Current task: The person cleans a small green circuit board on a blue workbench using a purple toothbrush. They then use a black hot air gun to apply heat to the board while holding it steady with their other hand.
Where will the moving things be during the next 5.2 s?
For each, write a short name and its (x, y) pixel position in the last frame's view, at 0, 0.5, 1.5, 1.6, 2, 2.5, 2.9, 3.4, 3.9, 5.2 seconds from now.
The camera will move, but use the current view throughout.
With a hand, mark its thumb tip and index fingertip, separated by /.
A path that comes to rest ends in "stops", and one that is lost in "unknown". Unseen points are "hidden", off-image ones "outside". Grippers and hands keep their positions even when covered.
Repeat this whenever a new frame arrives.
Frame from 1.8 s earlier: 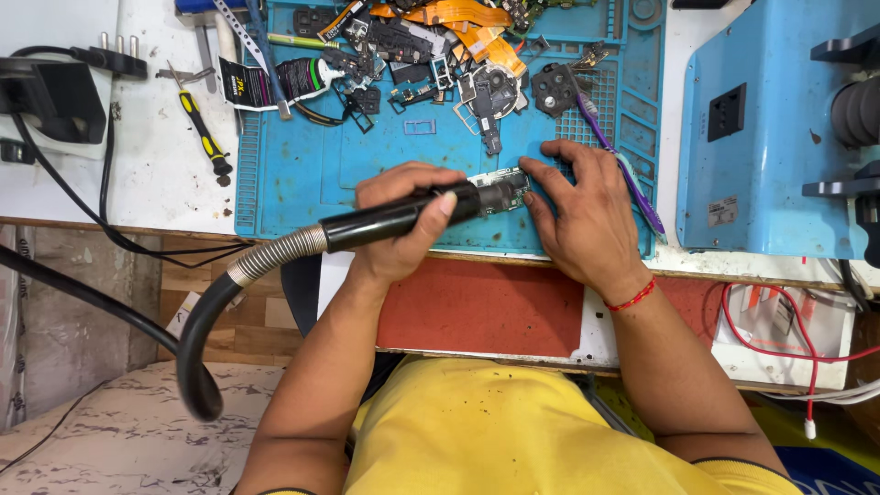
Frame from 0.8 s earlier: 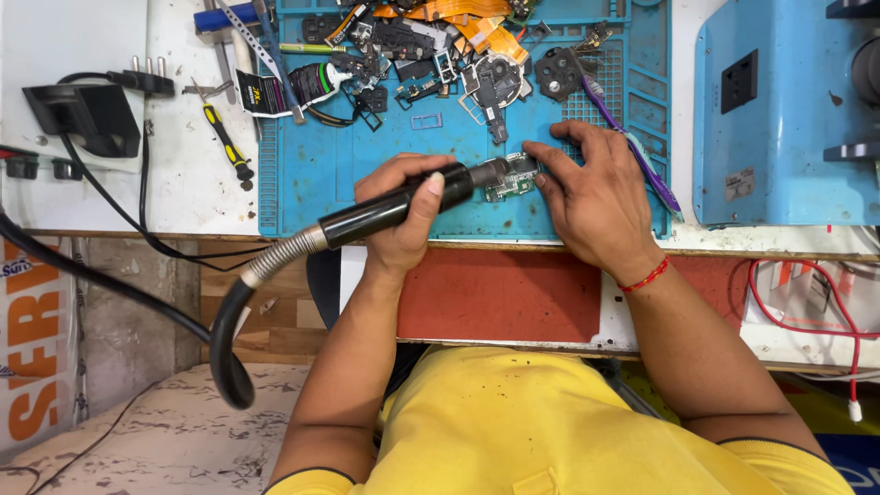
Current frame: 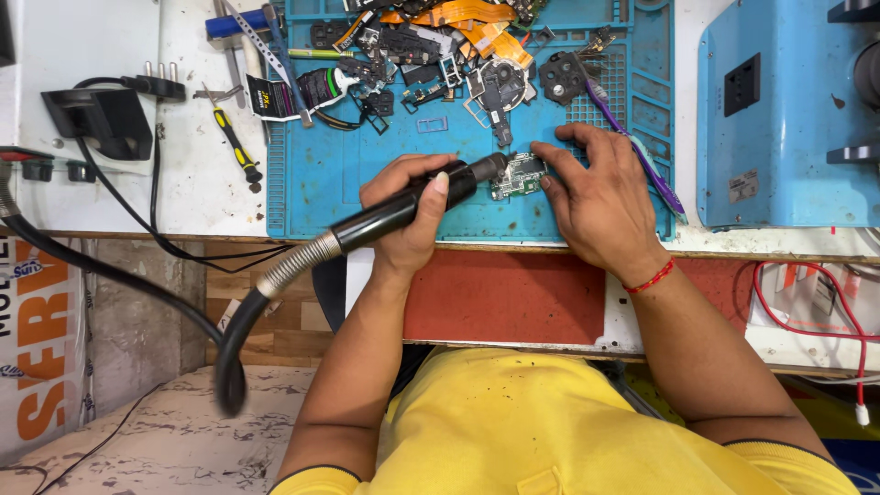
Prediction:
left hand: (449, 186)/(452, 167) (450, 186)/(452, 169) (447, 183)/(452, 169) (448, 184)/(455, 171) (453, 185)/(456, 170) (450, 181)/(452, 164) (449, 183)/(453, 167) (450, 182)/(455, 166) (439, 182)/(444, 166) (433, 177)/(438, 164)

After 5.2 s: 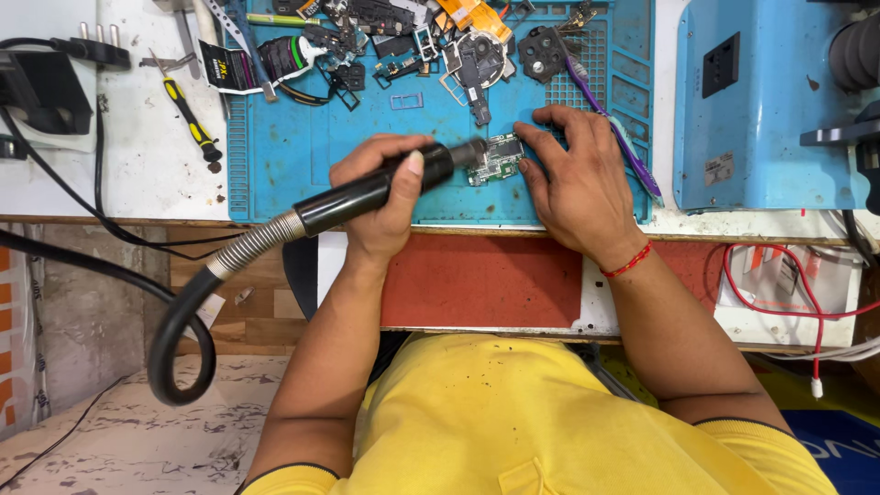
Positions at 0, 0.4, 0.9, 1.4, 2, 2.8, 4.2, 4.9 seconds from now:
black hot air gun: (363, 195) (370, 195) (372, 195) (373, 198) (373, 197) (370, 196) (372, 189) (383, 193)
left hand: (419, 157)/(425, 144) (427, 160)/(431, 145) (431, 165)/(436, 149) (431, 164)/(434, 146) (434, 165)/(437, 150) (431, 162)/(433, 143) (427, 162)/(430, 146) (438, 165)/(437, 146)

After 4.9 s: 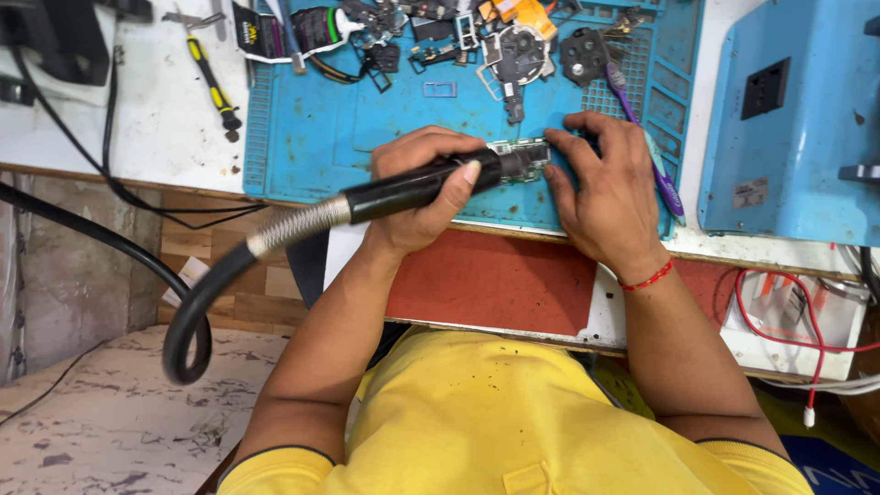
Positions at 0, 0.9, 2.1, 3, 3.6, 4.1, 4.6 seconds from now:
black hot air gun: (413, 190) (397, 194) (396, 187) (394, 185) (394, 191) (395, 186) (407, 188)
left hand: (473, 168)/(472, 148) (466, 164)/(467, 140) (463, 158)/(463, 137) (458, 158)/(458, 136) (457, 164)/(461, 146) (458, 158)/(460, 135) (470, 162)/(466, 135)

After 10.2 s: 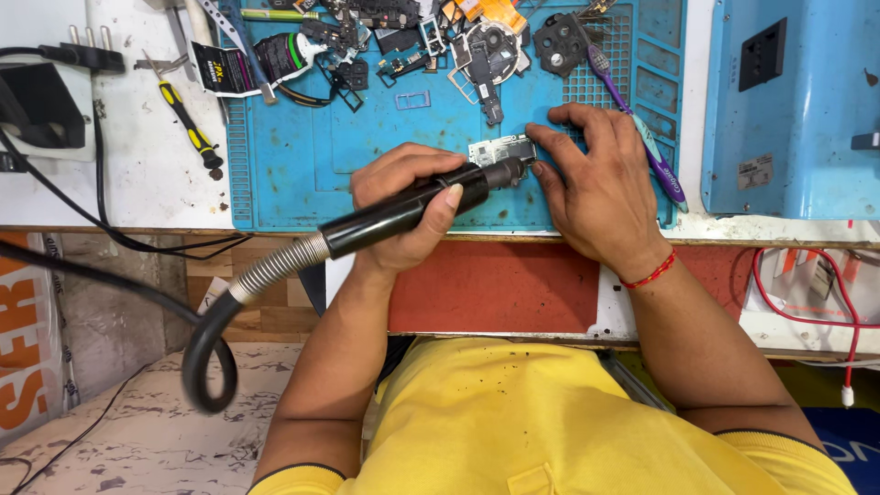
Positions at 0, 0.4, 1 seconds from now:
black hot air gun: (392, 217) (380, 208) (375, 207)

